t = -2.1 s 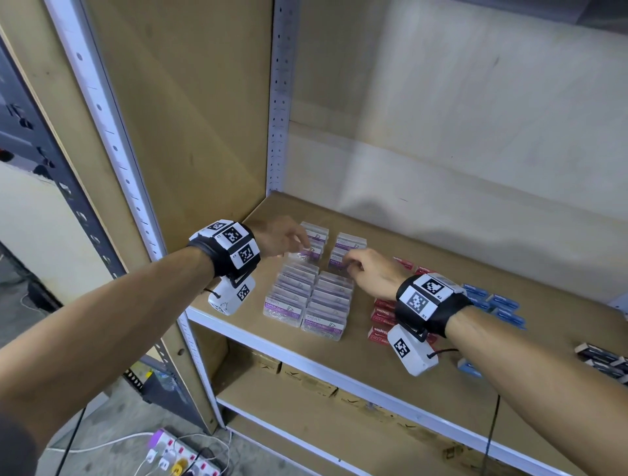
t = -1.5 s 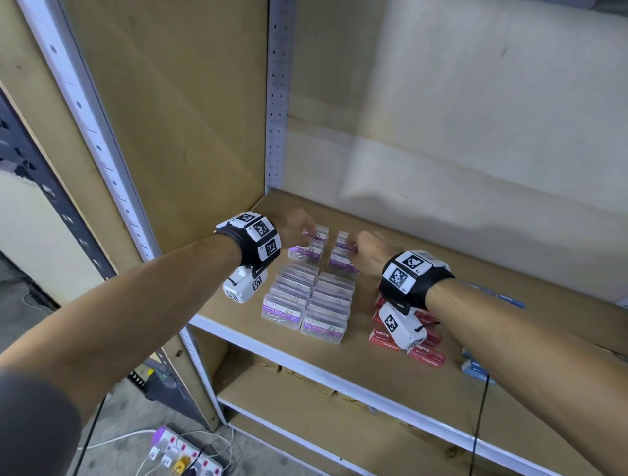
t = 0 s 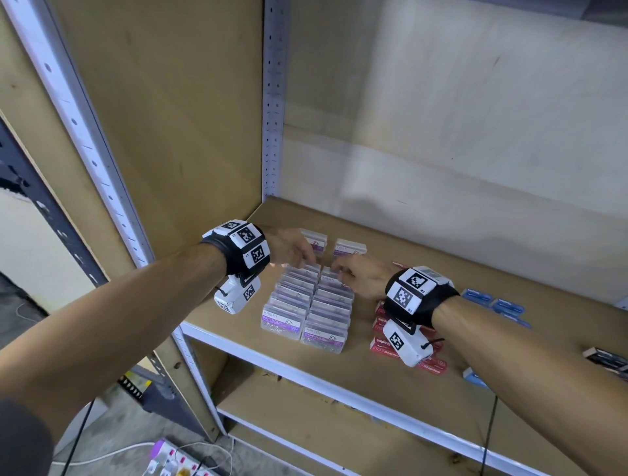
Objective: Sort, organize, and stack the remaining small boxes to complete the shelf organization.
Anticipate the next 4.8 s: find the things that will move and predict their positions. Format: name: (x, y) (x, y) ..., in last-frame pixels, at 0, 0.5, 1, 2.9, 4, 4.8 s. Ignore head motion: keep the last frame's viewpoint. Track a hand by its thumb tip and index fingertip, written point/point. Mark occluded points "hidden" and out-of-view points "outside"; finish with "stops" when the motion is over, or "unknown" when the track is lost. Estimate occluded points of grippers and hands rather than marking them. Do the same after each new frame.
clear box with purple label: (314, 240) (314, 240) (314, 240) (307, 256) (305, 260) (311, 259)
clear box with purple label: (349, 248) (349, 248) (349, 248) (340, 264) (336, 268) (341, 267)
left hand: (306, 261)/(315, 265) (303, 269)/(312, 272) (299, 268)/(311, 268) (306, 249)/(312, 249) (308, 258)/(316, 264) (348, 228)/(352, 231)
right hand: (340, 271)/(332, 269) (341, 274)/(332, 271) (340, 274)/(332, 271) (347, 258)/(342, 261) (340, 265)/(330, 266) (368, 254)/(357, 252)

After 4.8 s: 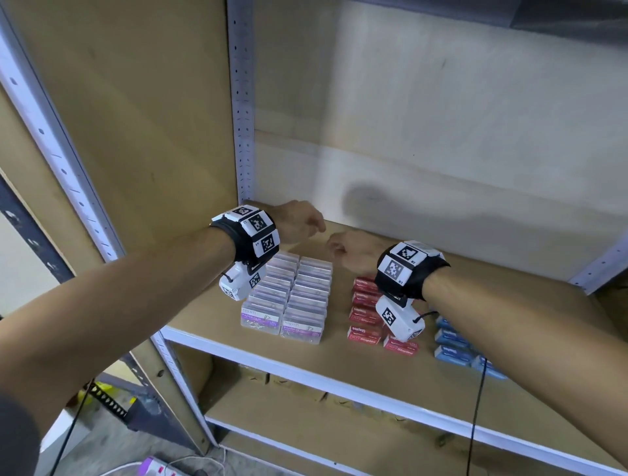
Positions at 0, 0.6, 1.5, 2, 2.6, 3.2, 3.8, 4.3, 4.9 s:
red staples box: (364, 335) (364, 335) (371, 338) (370, 344) (372, 347) (365, 347) stops
red staples box: (365, 316) (365, 316) (365, 316) (365, 316) (365, 316) (365, 316) (362, 324) (360, 328) (359, 333)
red staples box: (399, 330) (399, 330) hidden hidden hidden (394, 327) (391, 325) (388, 333) (387, 339)
left hand: (319, 224)/(324, 228) (372, 308)/(377, 308) (376, 332)/(377, 334) (373, 340)/(377, 342) (373, 341)/(375, 349) (381, 308)/(380, 304) (382, 311)/(376, 313) (367, 320)/(373, 318) (366, 323)/(373, 324)
right hand: (341, 248)/(331, 247) (399, 325)/(398, 332) (402, 344)/(395, 343) (398, 349)/(390, 347) (395, 351)/(387, 346) (407, 329)/(402, 331) (403, 318)/(393, 324) (400, 325)/(387, 327) (399, 326)/(386, 332)

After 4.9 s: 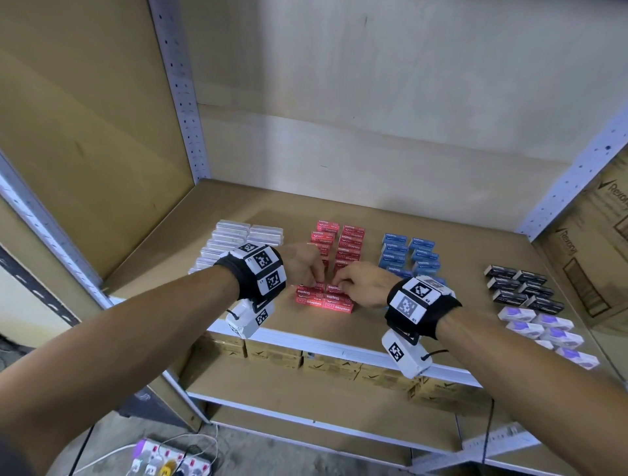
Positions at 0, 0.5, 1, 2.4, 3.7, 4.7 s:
red staples box: hidden hidden hidden (321, 266) (311, 286) (310, 287)
red staples box: hidden hidden hidden (342, 269) (336, 290) (337, 292)
left hand: (312, 280)/(321, 281) (314, 283)/(321, 285) (313, 284)/(321, 286) (329, 252)/(336, 245) (317, 275)/(316, 281) (315, 274)/(318, 278)
right hand: (342, 279)/(332, 286) (341, 281)/(333, 291) (340, 283)/(331, 294) (342, 260)/(336, 260) (338, 277)/(339, 289) (341, 279)/(342, 289)

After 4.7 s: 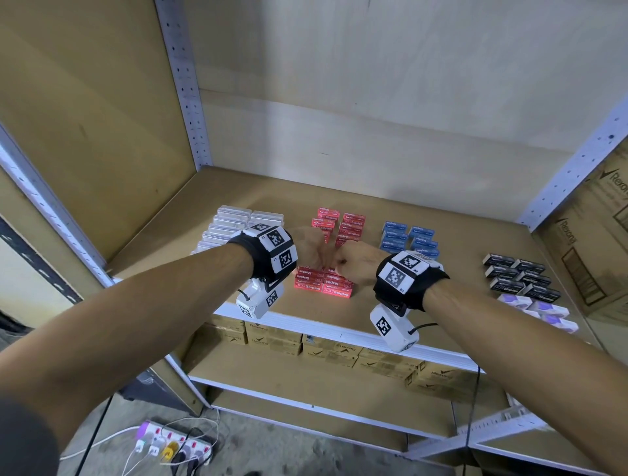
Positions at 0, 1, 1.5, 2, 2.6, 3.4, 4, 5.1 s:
red staples box: (323, 235) (323, 235) (323, 235) (319, 236) (323, 236) (321, 251) (311, 264) (312, 266)
red staples box: (345, 238) (345, 238) (345, 238) (346, 240) (342, 240) (343, 254) (336, 268) (335, 270)
left hand: (315, 260)/(317, 264) (315, 267)/(319, 262) (320, 267)/(320, 263) (326, 220)/(325, 222) (326, 223)/(323, 223) (328, 235)/(331, 241) (312, 259)/(314, 255) (314, 257)/(315, 261)
right hand: (340, 265)/(342, 274) (338, 263)/(336, 270) (338, 263)/(336, 272) (357, 226)/(354, 236) (351, 229)/(344, 234) (349, 243)/(343, 246) (344, 258)/(343, 264) (338, 257)/(342, 271)

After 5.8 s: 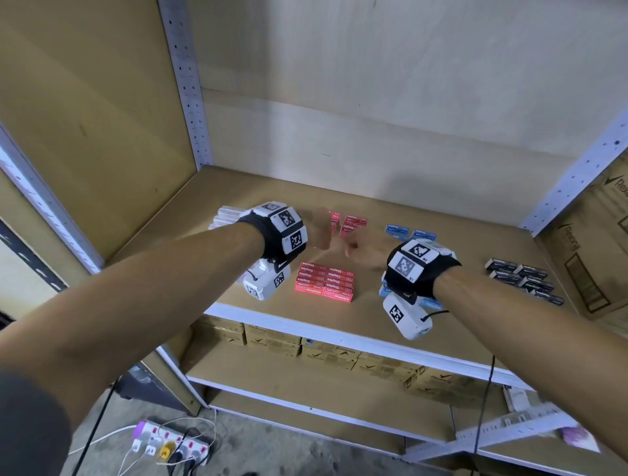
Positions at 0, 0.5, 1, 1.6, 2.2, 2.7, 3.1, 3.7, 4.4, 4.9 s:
red staples box: (334, 227) (332, 225) (334, 225) (331, 231) (318, 259) (314, 261) stops
red staples box: (348, 230) (351, 230) (349, 230) (346, 234) (342, 263) (339, 265) (340, 266) stops
left hand: (323, 237)/(321, 237) (324, 215)/(318, 217) (327, 227)/(327, 228) (331, 222)/(329, 223) (320, 253)/(322, 251) (319, 257)/(318, 256) (321, 258)/(315, 257) (318, 259)/(314, 260) (320, 260)/(317, 263) (322, 214)/(322, 218)
right hand: (353, 244)/(355, 255) (367, 225)/(364, 228) (358, 223)/(361, 233) (353, 224)/(354, 234) (349, 247)/(345, 256) (343, 257)/(344, 265) (345, 257)/(347, 265) (343, 256)/(348, 268) (345, 255)/(349, 271) (359, 225)/(358, 235)

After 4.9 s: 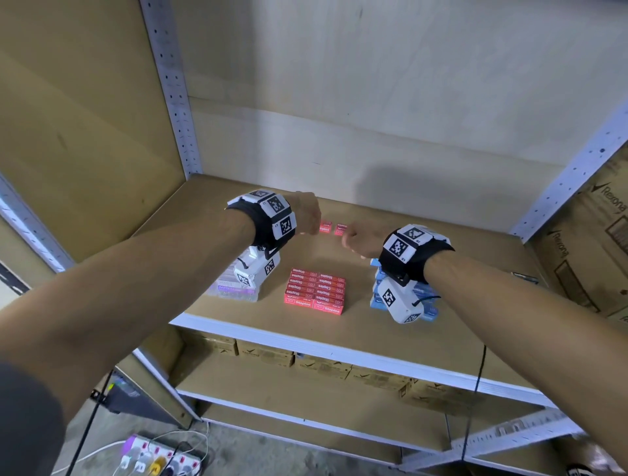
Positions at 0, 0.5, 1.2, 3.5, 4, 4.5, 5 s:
red staples box: (325, 227) (325, 227) (326, 230) (305, 270) (306, 269) (306, 269) hidden
red staples box: (341, 230) (341, 230) (343, 230) (329, 274) (329, 274) (333, 274) hidden
left hand: (311, 225)/(312, 229) (319, 219)/(320, 214) (320, 226)/(320, 228) (311, 262)/(315, 261) unknown
right hand: (349, 235)/(348, 246) (358, 215)/(351, 222) (351, 224)/(344, 234) (335, 260)/(338, 274) (335, 263)/(332, 274) (350, 256)/(349, 264) (421, 258)/(412, 257)

